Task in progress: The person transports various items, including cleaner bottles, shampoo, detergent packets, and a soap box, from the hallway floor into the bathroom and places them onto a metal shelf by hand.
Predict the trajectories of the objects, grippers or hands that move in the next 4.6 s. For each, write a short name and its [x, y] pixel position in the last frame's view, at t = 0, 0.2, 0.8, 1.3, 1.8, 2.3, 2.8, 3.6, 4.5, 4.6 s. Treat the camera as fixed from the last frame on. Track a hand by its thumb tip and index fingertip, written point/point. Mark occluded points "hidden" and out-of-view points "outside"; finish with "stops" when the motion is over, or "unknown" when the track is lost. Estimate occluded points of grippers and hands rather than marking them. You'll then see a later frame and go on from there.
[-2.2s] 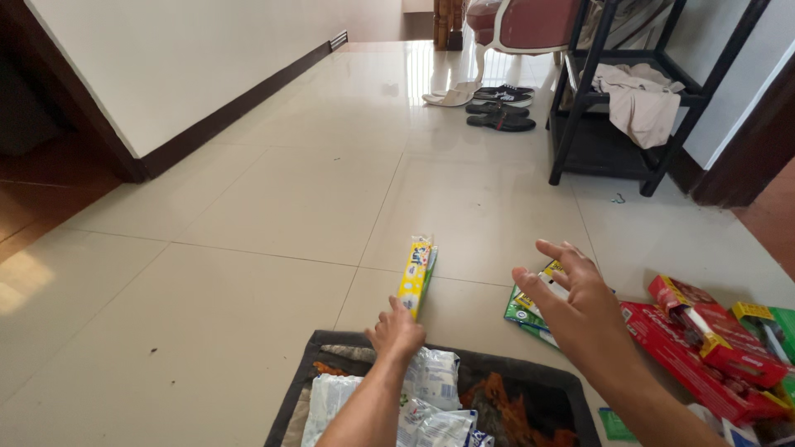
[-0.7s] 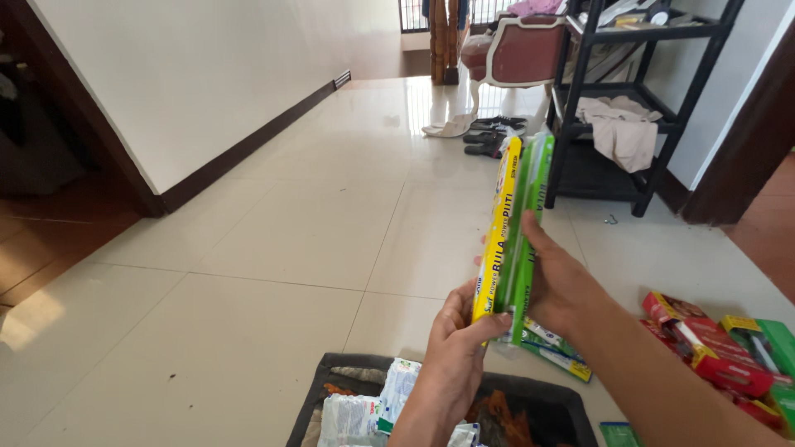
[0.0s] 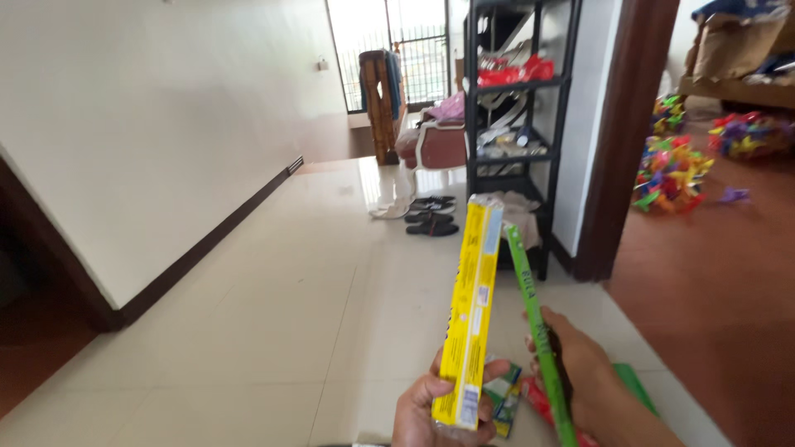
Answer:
yellow Surf detergent bar: [472, 313] [491, 306] [614, 192] outside hidden hidden hidden hidden hidden hidden
green Surf detergent bar: [539, 333] [561, 324] [783, 239] outside hidden hidden hidden hidden hidden hidden
left hand: [445, 385]/[467, 333] [463, 379]/[484, 317] [545, 236]/[634, 221] unknown
right hand: [547, 305]/[526, 331] [563, 295]/[558, 314] outside unknown

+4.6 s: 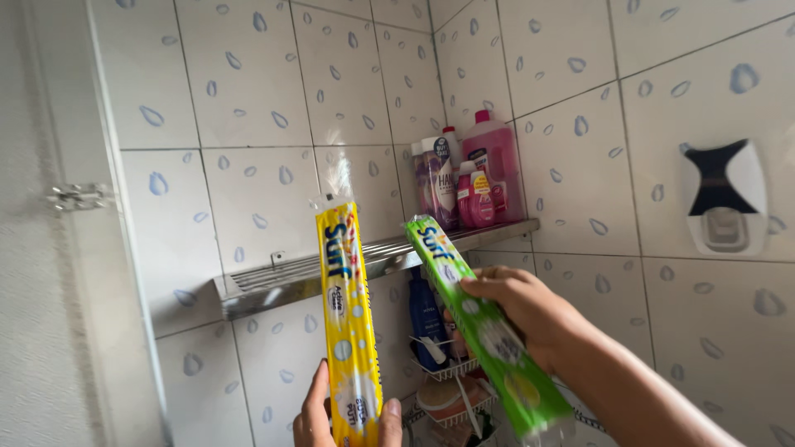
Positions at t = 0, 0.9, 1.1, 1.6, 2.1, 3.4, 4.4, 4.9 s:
yellow Surf detergent bar: [349, 325] [395, 292] [394, 288] [448, 250] [446, 204] [466, 229] stops
green Surf detergent bar: [483, 325] [475, 225] [463, 228] [466, 236] stops
left hand: [391, 402]/[319, 366] [420, 350]/[349, 324] [414, 358]/[345, 321] [456, 285]/[400, 263] [449, 212]/[426, 206] [400, 182]/[403, 197] [387, 181]/[385, 217] [196, 107]/[168, 124]
right hand: [464, 279]/[457, 284] [432, 233]/[439, 226] [426, 239]/[437, 224] [425, 219]/[447, 219] [511, 196]/[506, 213] [478, 250]/[490, 198] [450, 246]/[472, 206] [364, 198]/[394, 139]

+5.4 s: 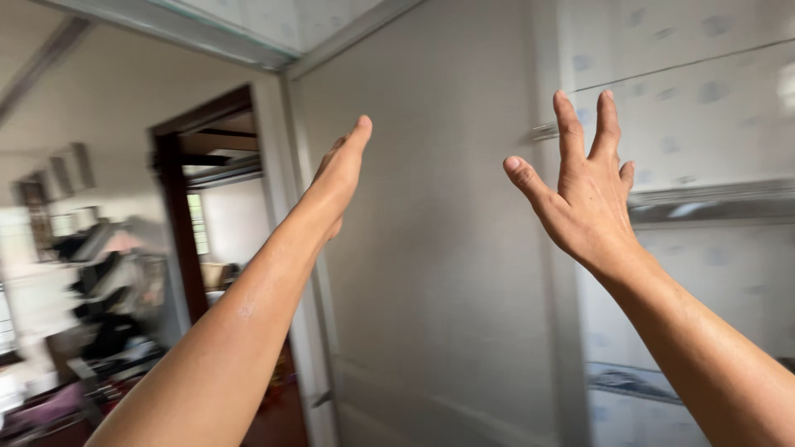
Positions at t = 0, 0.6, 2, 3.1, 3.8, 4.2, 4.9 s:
left hand: [363, 121]/[351, 139] [162, 204]/[124, 170] [26, 368]/[7, 337] outside/[65, 443] outside outside outside
right hand: [508, 164]/[565, 92] [290, 209]/[336, 157] [157, 319]/[194, 285] [168, 420]/[200, 398] [184, 441]/[213, 423] outside/[206, 443] outside

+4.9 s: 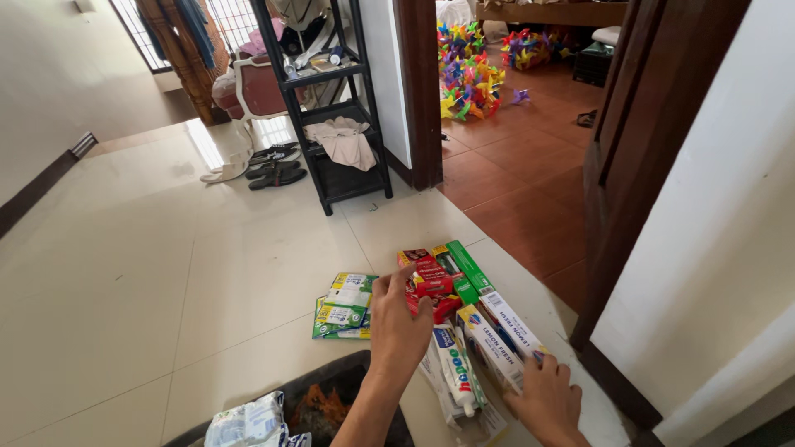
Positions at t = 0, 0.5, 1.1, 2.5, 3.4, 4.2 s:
Safeguard lemon soap box: [512, 327] [502, 342] [515, 356] [529, 347] hidden hidden
left hand: [425, 299]/[409, 264] [438, 312]/[419, 288] [468, 300]/[445, 272] [389, 239]/[453, 245] outside/[655, 19] unknown
right hand: [505, 394]/[526, 364] [503, 374]/[522, 362] [508, 364]/[523, 355] [669, 346]/[549, 329] outside unknown

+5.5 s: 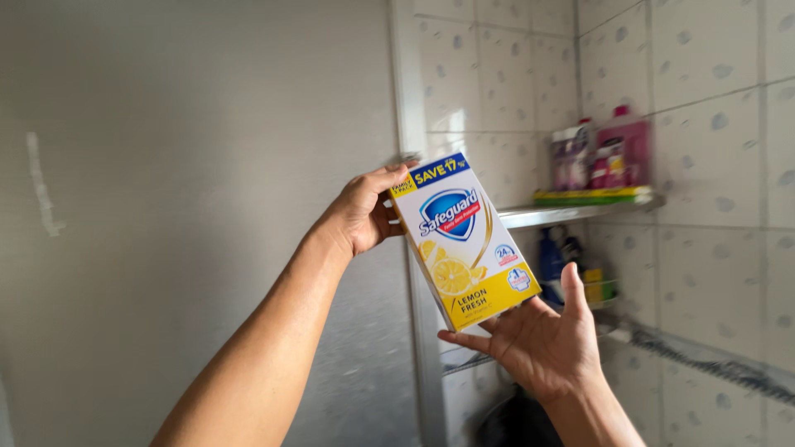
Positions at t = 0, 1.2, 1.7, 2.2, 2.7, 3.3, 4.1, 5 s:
Safeguard lemon soap box: [463, 242] [547, 180] [529, 155] [508, 164] [496, 170] [499, 172] [501, 173] [510, 172]
left hand: [404, 169]/[418, 166] [511, 129]/[510, 128] [509, 106]/[494, 98] [499, 122]/[489, 114] [480, 132]/[472, 125] [485, 142]/[469, 128] [491, 167]/[470, 158] [499, 153]/[467, 145]
right hand: [574, 257]/[485, 259] [598, 197]/[560, 205] [556, 176]/[548, 175] [511, 182]/[508, 181] [499, 175]/[498, 175] [500, 175]/[508, 167] [500, 182]/[506, 175] [506, 162]/[519, 160]

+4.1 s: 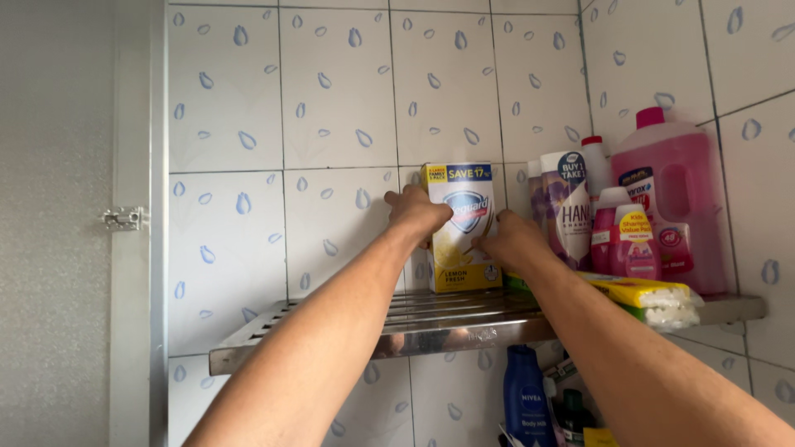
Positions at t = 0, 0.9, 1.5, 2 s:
Safeguard lemon soap box: [462, 227] [458, 229] [443, 232] hidden
left hand: [449, 214]/[420, 198] [444, 190]/[395, 177] [148, 242]/[86, 162] unknown
right hand: [474, 242]/[493, 227] [464, 207]/[502, 201] [284, 224]/[346, 207] outside

